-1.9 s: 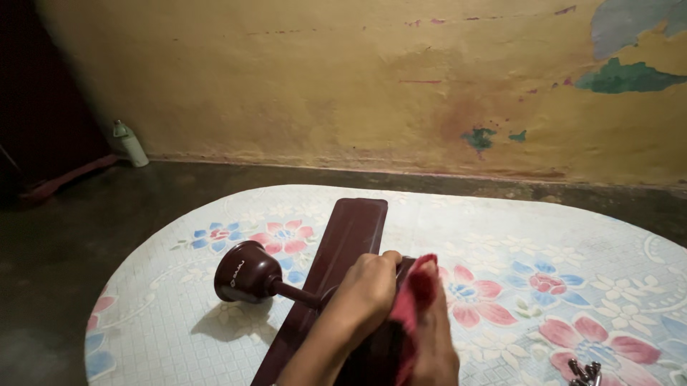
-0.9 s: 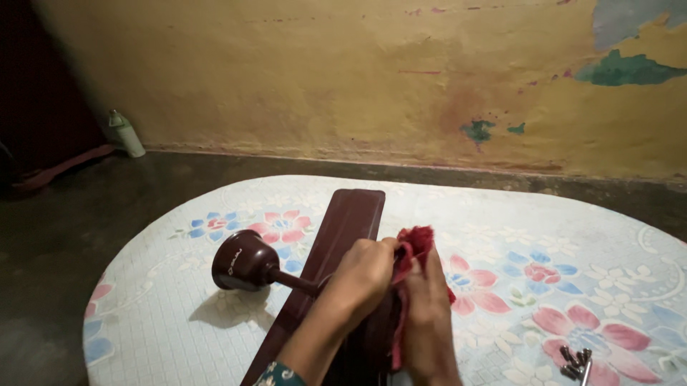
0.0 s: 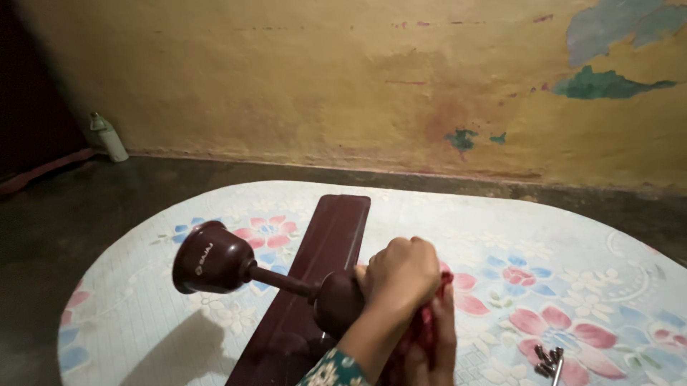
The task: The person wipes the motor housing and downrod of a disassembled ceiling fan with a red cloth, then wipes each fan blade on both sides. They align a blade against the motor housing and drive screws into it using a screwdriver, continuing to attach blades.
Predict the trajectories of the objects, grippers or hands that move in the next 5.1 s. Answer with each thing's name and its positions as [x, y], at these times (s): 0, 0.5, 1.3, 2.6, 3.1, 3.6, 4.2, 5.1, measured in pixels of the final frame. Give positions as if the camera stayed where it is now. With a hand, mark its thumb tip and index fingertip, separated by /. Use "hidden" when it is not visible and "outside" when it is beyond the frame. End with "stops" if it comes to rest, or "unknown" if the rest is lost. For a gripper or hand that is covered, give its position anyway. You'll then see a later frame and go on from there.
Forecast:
brown ceiling fan motor with downrod: [335, 299] [399, 284] [426, 295] [436, 300] [436, 299] [434, 299] [425, 302] [423, 300]
red cloth: [427, 316] [539, 292] [503, 371] [472, 285] outside [477, 327] [469, 382] [480, 380]
left hand: [418, 239]/[420, 268] [537, 263]/[510, 254] [462, 319]/[417, 272] [468, 328]/[425, 274] [471, 323]/[421, 273] [460, 334]/[430, 272] [459, 336]/[394, 262] [455, 334]/[413, 278]
right hand: [425, 305]/[427, 274] [529, 298]/[495, 280] [500, 352]/[496, 353] [486, 300]/[475, 284] outside/[491, 371] [469, 304]/[457, 291] outside/[481, 364] [503, 352]/[501, 339]

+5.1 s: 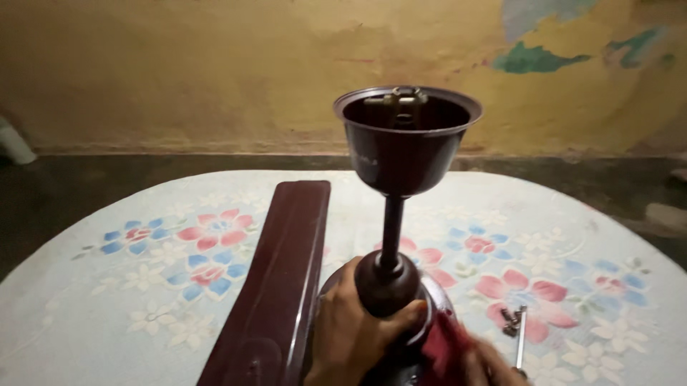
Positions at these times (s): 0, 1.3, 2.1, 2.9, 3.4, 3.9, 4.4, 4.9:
red cloth: [443, 345] [419, 254] [416, 280] [411, 287] [412, 287] [408, 294] [409, 298] [416, 285]
left hand: [421, 308]/[375, 258] [410, 314]/[379, 265] [407, 292]/[369, 264] [377, 243]/[380, 261] [366, 243]/[381, 259] [367, 254]/[381, 265] [358, 246]/[368, 253] [370, 257]/[381, 271]
right hand: [463, 316]/[459, 304] [408, 253]/[393, 250] [435, 240]/[392, 238] [421, 293]/[428, 275] [406, 234]/[380, 229] [404, 241]/[389, 255] [420, 263]/[402, 259] [399, 247]/[377, 259]

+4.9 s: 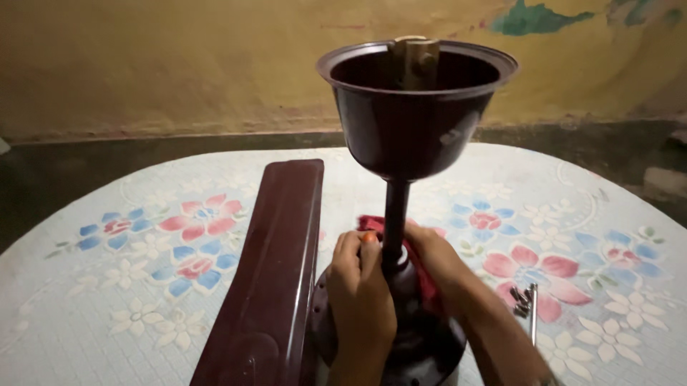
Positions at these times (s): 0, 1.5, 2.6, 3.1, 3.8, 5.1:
brown ceiling fan motor with downrod: [395, 268] [379, 258] [389, 255] [393, 274] [402, 274] [389, 272]
red cloth: [419, 263] [388, 226] [439, 156] [434, 204] [445, 205] [432, 188]
left hand: [369, 237]/[381, 251] [362, 236]/[377, 244] [355, 117]/[377, 117] [348, 170]/[361, 162] [361, 185]/[362, 160] [359, 164]/[369, 159]
right hand: [400, 224]/[376, 237] [386, 258]/[387, 228] [417, 115]/[393, 66] [440, 182]/[426, 176] [433, 197]/[440, 174] [407, 188]/[385, 176]

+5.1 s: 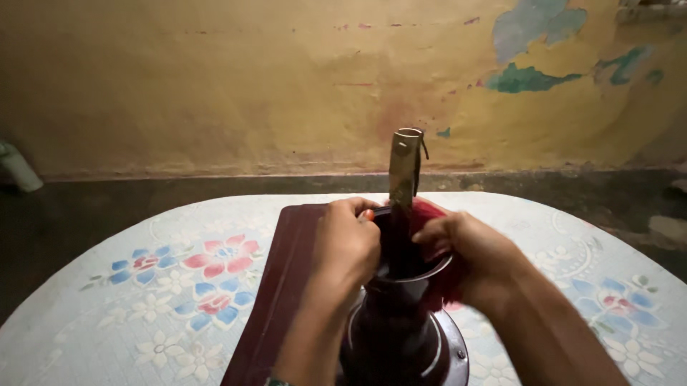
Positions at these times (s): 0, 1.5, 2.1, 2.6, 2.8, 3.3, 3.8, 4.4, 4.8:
brown ceiling fan motor with downrod: [395, 316] [399, 319] [403, 322] [402, 317] [402, 322] [399, 318] [398, 313] [391, 291] [392, 289]
red cloth: [435, 236] hidden [425, 216] [466, 312] [463, 322] [438, 325] [479, 384] outside outside
left hand: [367, 212]/[376, 208] [365, 196]/[370, 212] [371, 218]/[380, 215] [370, 215]/[377, 211] [368, 213]/[374, 213] [375, 208]/[379, 209] [385, 208]/[390, 205] [367, 210]/[373, 182] [377, 170]/[386, 165]
right hand: [412, 236]/[391, 224] [423, 235]/[408, 235] [442, 212]/[393, 227] [524, 276]/[493, 258] [471, 277]/[454, 271] [409, 282]/[398, 289] [448, 319]/[442, 283] [487, 238]/[471, 269] [444, 150]/[429, 161]

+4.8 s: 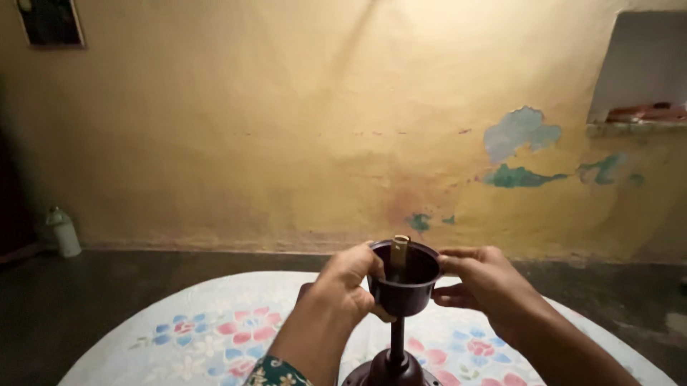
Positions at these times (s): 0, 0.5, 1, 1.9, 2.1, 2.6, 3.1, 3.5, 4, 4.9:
brown ceiling fan motor with downrod: [396, 362] [398, 366] [394, 367] [411, 339] [411, 335] [410, 324] stops
red cloth: outside outside outside outside outside outside outside outside outside [344, 267]
brown fan blade: [306, 295] [306, 295] [306, 295] [306, 295] [306, 295] [306, 295] outside outside outside [220, 272]
left hand: [385, 258]/[393, 254] [375, 230]/[373, 238] [379, 326]/[364, 315] outside/[377, 327] outside/[377, 323] outside/[353, 354] outside outside outside [147, 168]/[155, 180]
right hand: [432, 248]/[423, 255] [464, 231]/[448, 252] outside/[453, 381] outside/[441, 365] outside/[444, 367] outside/[462, 365] outside/[379, 376] outside/[358, 373] outside/[349, 365] [394, 251]/[381, 247]

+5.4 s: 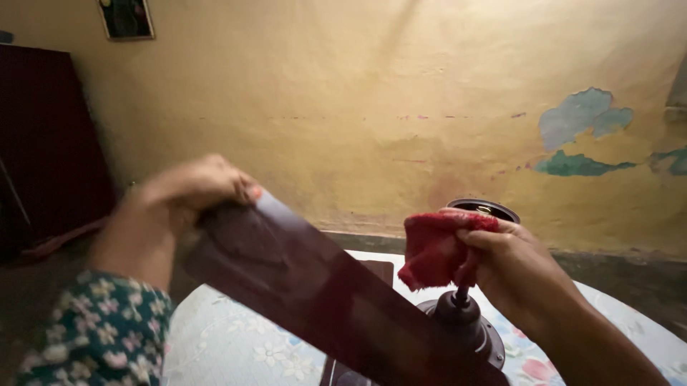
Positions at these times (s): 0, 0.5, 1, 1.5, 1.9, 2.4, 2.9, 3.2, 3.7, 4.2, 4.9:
red cloth: [441, 249] [496, 321] outside [391, 382] outside outside outside outside outside outside outside
brown fan blade: [333, 300] outside outside outside outside outside outside outside outside outside outside
left hand: [256, 192]/[254, 201] [355, 336]/[352, 338] [359, 356]/[373, 363] [331, 360]/[376, 362] [322, 364]/[372, 363] [324, 363]/[374, 364] [359, 379]/[382, 385] outside/[373, 383] [363, 381]/[367, 370] outside/[366, 374] [366, 384]/[369, 371]
right hand: [465, 232]/[448, 225] [513, 302]/[484, 292] outside/[441, 381] outside/[399, 371] outside/[350, 378] outside outside outside outside outside outside

